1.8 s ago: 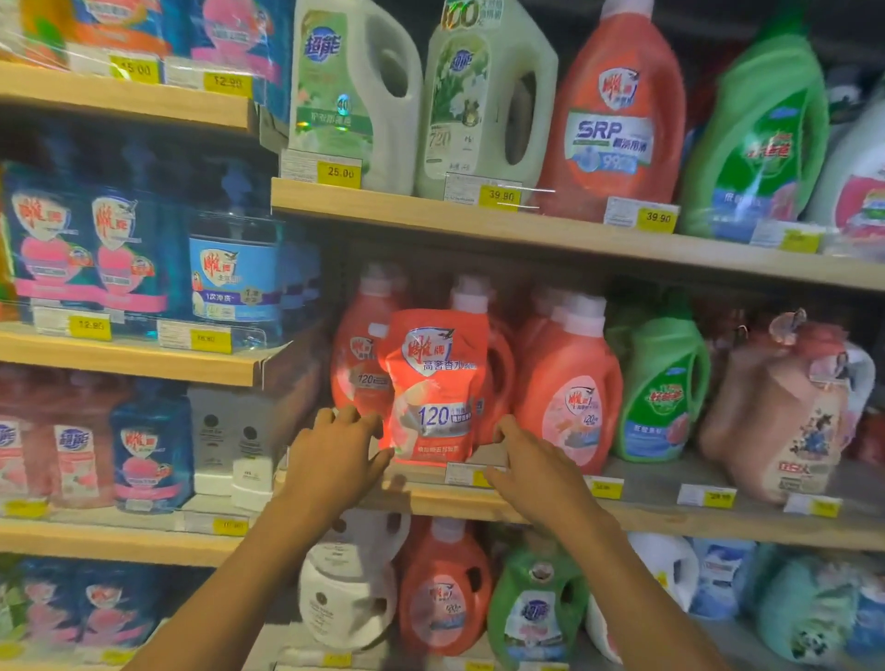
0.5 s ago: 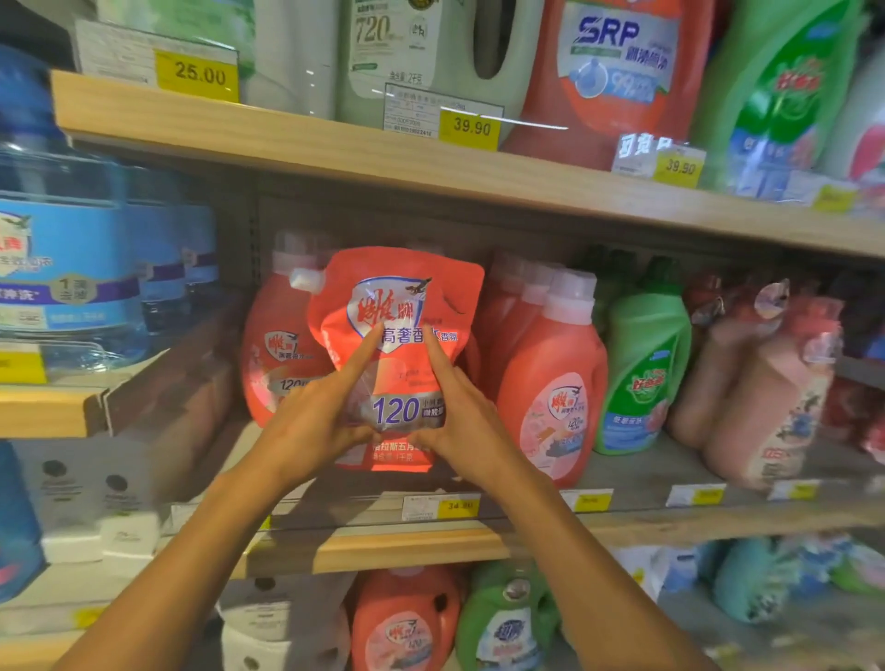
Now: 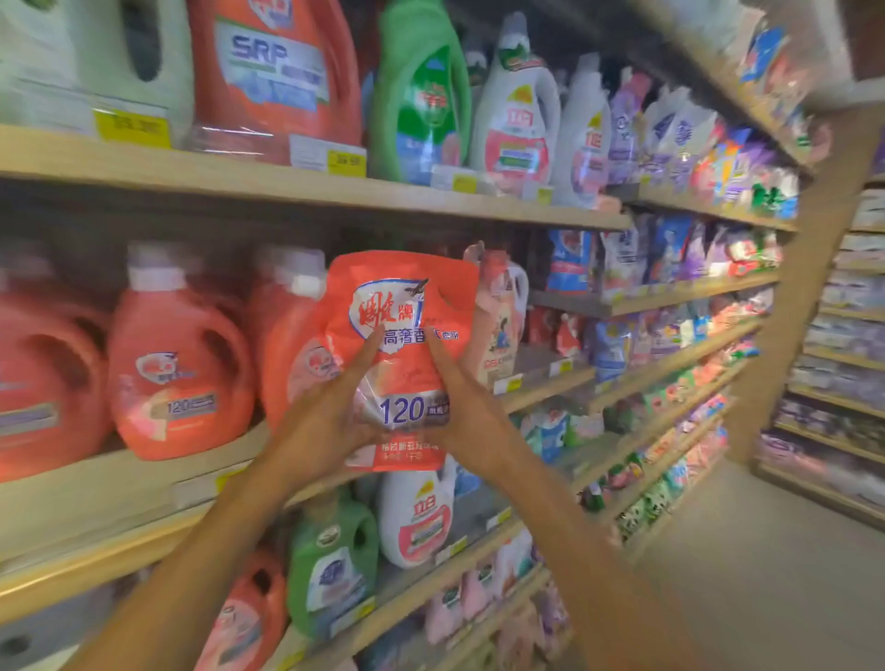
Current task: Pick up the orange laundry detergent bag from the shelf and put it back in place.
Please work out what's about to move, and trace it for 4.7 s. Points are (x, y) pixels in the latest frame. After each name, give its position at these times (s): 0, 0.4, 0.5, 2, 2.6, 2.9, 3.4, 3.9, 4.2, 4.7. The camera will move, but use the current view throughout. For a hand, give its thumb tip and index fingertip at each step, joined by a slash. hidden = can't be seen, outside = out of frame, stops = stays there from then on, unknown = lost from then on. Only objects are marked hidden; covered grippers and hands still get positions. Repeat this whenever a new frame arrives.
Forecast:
orange laundry detergent pouch: (401, 358) (660, 430) (738, 459) (879, 372) (858, 344) (804, 331) (695, 325) (654, 335) (644, 336) (616, 340)
left hand: (399, 444)/(395, 334) (645, 523)/(654, 397) (712, 551)/(720, 417) (861, 425)/(876, 344) (837, 383)/(852, 324) (790, 369)/(801, 315) (687, 359)/(692, 313) (662, 367)/(662, 321) (651, 368)/(651, 322) (615, 369)/(622, 328)
right hand: (429, 432)/(443, 326) (665, 515)/(713, 400) (734, 546)/(787, 424) (871, 425)/outside (847, 386)/(880, 329) (797, 368)/(820, 318) (693, 359)/(700, 313) (655, 366)/(661, 321) (645, 367)/(651, 322) (618, 363)/(630, 324)

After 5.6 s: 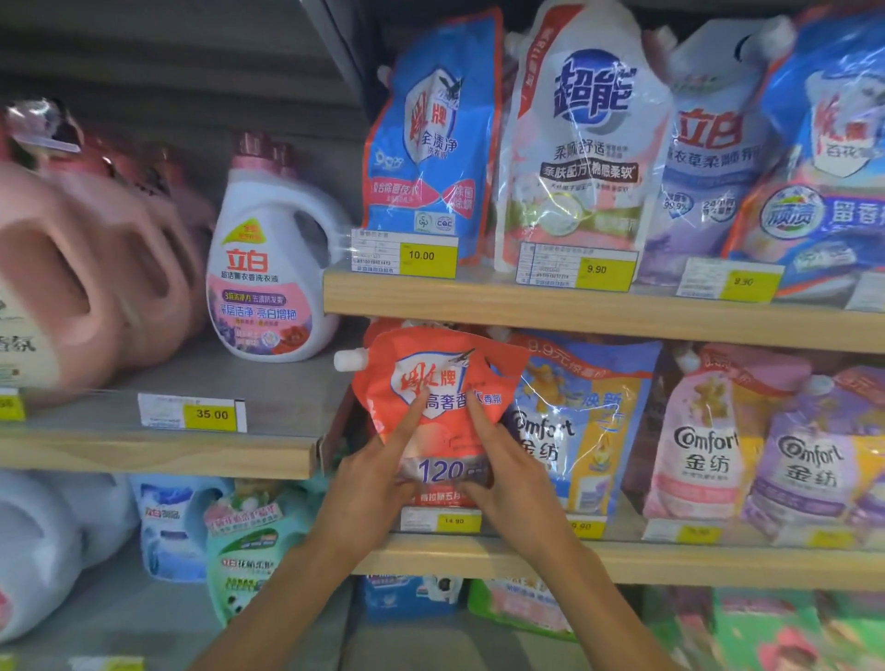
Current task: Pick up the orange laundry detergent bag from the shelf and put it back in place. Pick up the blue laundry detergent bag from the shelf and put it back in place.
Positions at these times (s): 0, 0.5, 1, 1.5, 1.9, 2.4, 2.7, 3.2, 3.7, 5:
left hand: (420, 487)/(421, 394) (422, 490)/(427, 388) (423, 493)/(424, 381) (397, 514)/(402, 445) (313, 629)/(282, 591) unknown
right hand: (455, 488)/(474, 395) (456, 489)/(475, 389) (455, 494)/(473, 391) (487, 528)/(474, 480) (557, 623)/(559, 581) unknown

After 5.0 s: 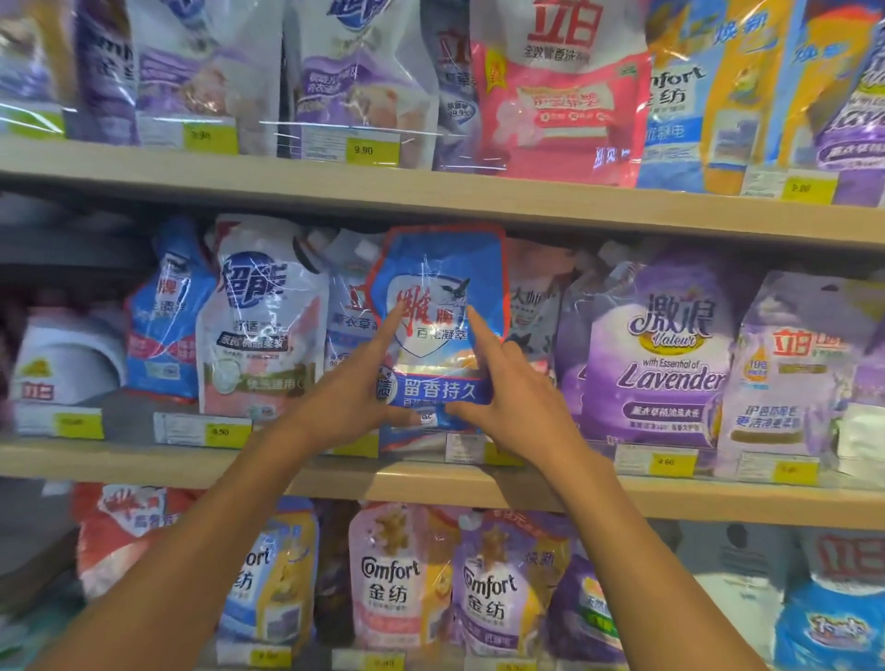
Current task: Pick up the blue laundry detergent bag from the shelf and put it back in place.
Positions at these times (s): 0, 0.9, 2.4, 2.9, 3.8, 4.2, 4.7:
blue detergent pouch with red border: (437, 332) (437, 291) outside (10, 262) (95, 303) (92, 305) (80, 307)
left hand: (417, 418)/(410, 304) (403, 396)/(399, 278) outside (20, 369)/outside (102, 380)/(78, 273) (93, 392)/(93, 280) (65, 395)/(76, 319)
right hand: (445, 403)/(474, 304) (465, 396)/(478, 290) outside (80, 360)/(41, 253) (141, 375)/(139, 286) (127, 379)/(146, 282) (111, 389)/(137, 304)

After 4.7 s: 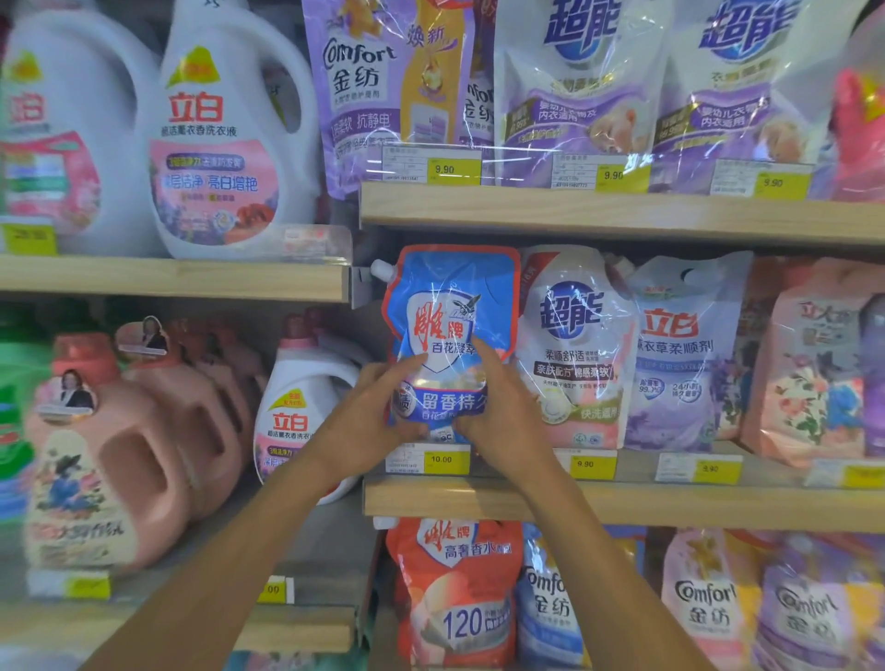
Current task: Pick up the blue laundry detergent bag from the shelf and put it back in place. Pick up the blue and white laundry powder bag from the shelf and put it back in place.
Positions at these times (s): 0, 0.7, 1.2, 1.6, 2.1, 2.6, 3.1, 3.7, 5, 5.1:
left hand: (424, 432)/(425, 356) outside/(542, 623) outside unknown
right hand: (455, 424)/(470, 338) outside outside unknown

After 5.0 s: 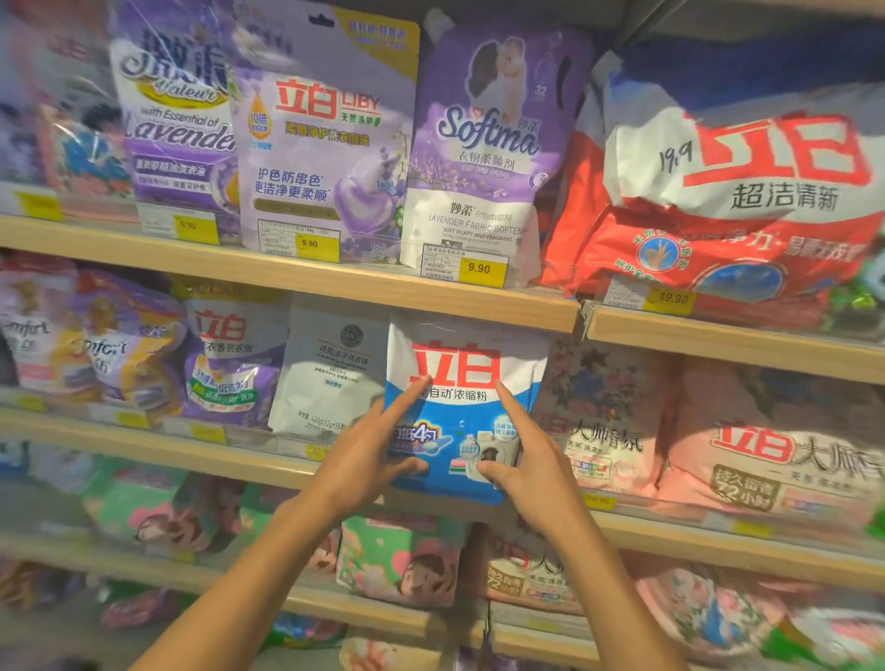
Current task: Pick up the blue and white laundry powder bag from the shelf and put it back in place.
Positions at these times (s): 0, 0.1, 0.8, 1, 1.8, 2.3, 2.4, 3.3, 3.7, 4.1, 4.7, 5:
blue and white laundry powder bag: (459, 407) (456, 413) (196, 490) outside outside outside outside outside outside outside outside outside
left hand: (427, 464)/(429, 375) (418, 488)/(422, 394) outside/(88, 509) outside outside outside outside outside outside outside outside outside
right hand: (477, 465)/(498, 381) (470, 489)/(493, 400) (247, 636)/(254, 478) (33, 656)/(27, 468) outside outside outside outside outside outside outside outside

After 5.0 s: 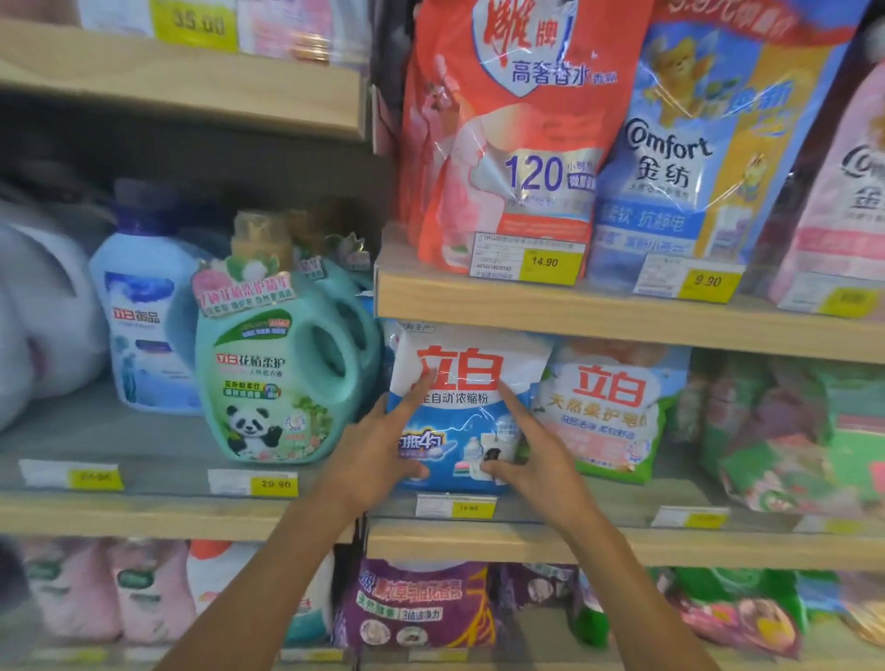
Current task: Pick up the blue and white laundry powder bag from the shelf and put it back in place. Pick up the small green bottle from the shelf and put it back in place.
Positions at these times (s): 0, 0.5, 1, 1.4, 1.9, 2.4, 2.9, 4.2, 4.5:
left hand: (428, 469)/(435, 367) (406, 476)/(435, 384) (263, 300)/(301, 222) unknown
right hand: (484, 467)/(499, 384) (501, 461)/(517, 391) (553, 380)/(558, 348) unknown

